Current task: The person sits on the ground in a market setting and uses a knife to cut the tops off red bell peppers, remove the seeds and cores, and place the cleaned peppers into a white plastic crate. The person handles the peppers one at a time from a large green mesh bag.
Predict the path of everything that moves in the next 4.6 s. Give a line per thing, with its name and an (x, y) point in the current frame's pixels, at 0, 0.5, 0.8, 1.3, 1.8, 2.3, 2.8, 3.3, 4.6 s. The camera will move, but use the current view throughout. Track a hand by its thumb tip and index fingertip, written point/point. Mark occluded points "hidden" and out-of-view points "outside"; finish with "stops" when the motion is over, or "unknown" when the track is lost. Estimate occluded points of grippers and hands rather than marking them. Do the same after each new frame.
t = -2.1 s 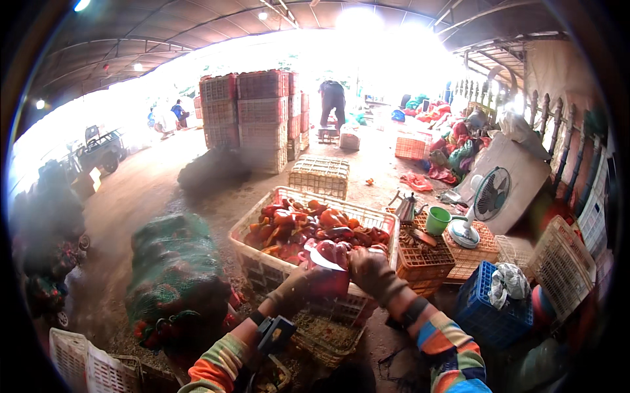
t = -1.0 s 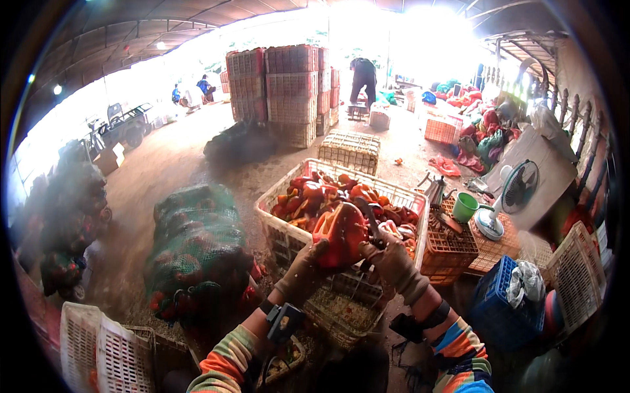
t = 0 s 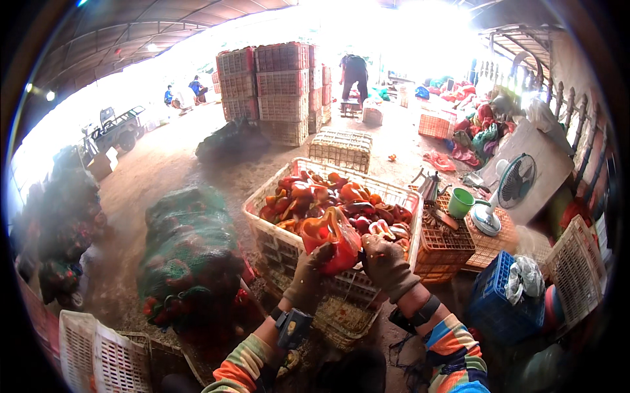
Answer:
curved knife with yellow handle: (360, 255) (377, 220) (384, 202) (356, 252) (329, 280) (350, 244) (334, 256) (315, 271) hidden
orange-red bell pepper: (332, 242) (362, 247) (337, 232) (327, 242) (319, 265) (337, 251) (341, 229) (260, 268) (203, 363)
left hand: (328, 243)/(340, 235) (349, 243)/(362, 245) (322, 229)/(342, 227) (318, 244)/(324, 235) (308, 245)/(324, 233) (329, 240)/(341, 231) (329, 224)/(341, 219) (236, 259)/(259, 247) (192, 355)/(193, 348)
right hand: (365, 246)/(365, 243) (388, 222)/(390, 223) (380, 219)/(385, 221) (348, 263)/(353, 246) (355, 270)/(346, 245) (361, 252)/(362, 242) (387, 219)/(392, 220) (304, 295)/(301, 291) (206, 376)/(204, 353)

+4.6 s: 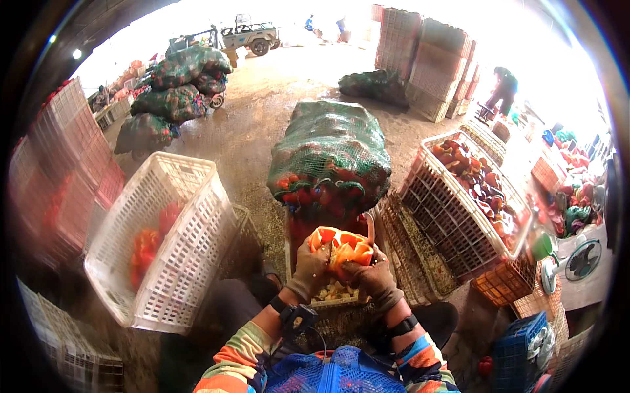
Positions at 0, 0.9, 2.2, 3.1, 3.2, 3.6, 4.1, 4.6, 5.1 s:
curved knife with yellow handle: hidden (380, 252) (254, 164) (383, 265) (387, 261) (364, 243) (344, 243) (375, 247) hidden
orange-red bell pepper: (340, 251) (340, 273) (272, 248) (368, 266) (368, 262) (336, 255) (337, 258) (339, 251) (345, 251)
left hand: (330, 239)/(333, 234) (327, 265)/(336, 263) (268, 234)/(276, 235) (313, 250)/(316, 245) (250, 218)/(253, 219) (338, 257)/(332, 243) (332, 239)/(334, 248) (326, 240)/(328, 252) (330, 227)/(332, 236)
right hand: (344, 263)/(350, 241) (359, 271)/(359, 262) (231, 196)/(240, 170) (360, 260)/(365, 261) (362, 258)/(369, 256) (343, 250)/(343, 250) (339, 254)/(345, 249) (348, 252)/(351, 244) (347, 257)/(349, 256)

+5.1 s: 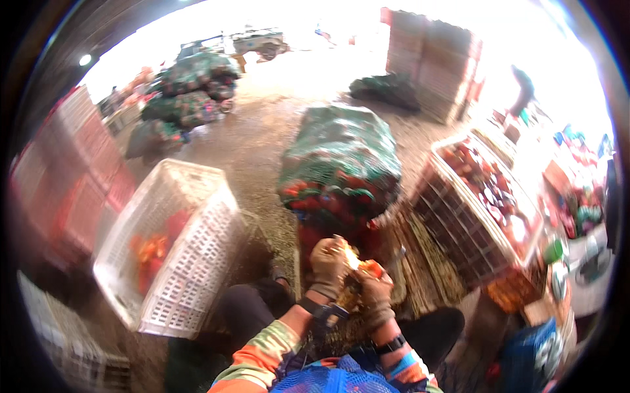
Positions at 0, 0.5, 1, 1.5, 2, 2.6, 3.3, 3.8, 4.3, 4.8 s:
curved knife with yellow handle: hidden hidden hidden (374, 261) (373, 300) (383, 291) (386, 281) (386, 271) (387, 289) (379, 279)
orange-red bell pepper: (356, 261) (304, 255) (325, 248) (360, 271) (382, 272) hidden hidden hidden hidden hidden
glossy red bell pepper with green stem: hidden hidden hidden hidden hidden hidden (342, 263) (372, 286) (365, 265) (343, 238)
left hand: (341, 237)/(344, 246) (303, 237)/(313, 241) (317, 237)/(322, 241) (354, 254)/(350, 261) (232, 228)/(230, 223) (324, 240)/(307, 232) (340, 263)/(342, 265) (365, 308)/(375, 262) (370, 283)/(357, 251) (334, 231)/(342, 225)
right hand: (358, 267)/(361, 266) (291, 212)/(289, 211) (317, 262)/(318, 236) (351, 281)/(353, 270) (371, 266)/(377, 269) (390, 265)/(383, 268) (376, 271)/(374, 273) (390, 272)/(370, 286) (380, 297)/(388, 289) (368, 303)/(368, 295)

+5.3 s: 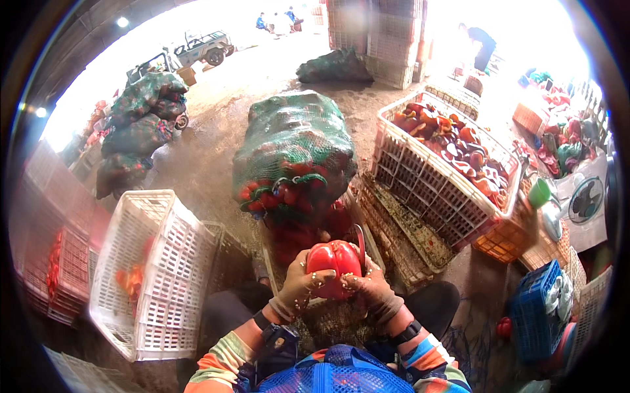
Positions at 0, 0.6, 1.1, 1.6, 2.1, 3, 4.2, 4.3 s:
curved knife with yellow handle: (361, 251) (375, 246) (377, 222) (325, 242) (271, 261) (358, 256) (354, 274) (353, 281)
glossy red bell pepper with green stem: (334, 268) (341, 261) (336, 253) (258, 270) (253, 268) (331, 289) hidden hidden
left hand: (332, 271)/(326, 251) (300, 253)/(324, 246) (297, 259)/(324, 249) (235, 268)/(259, 253) (238, 270)/(267, 250) (322, 275)/(338, 274) (306, 262)/(295, 250) (308, 261)/(297, 249)
right hand: (343, 277)/(345, 246) (377, 270)/(358, 264) (345, 252)/(346, 235) (265, 246)/(259, 220) (281, 275)/(262, 252) (354, 260)/(346, 264) stops

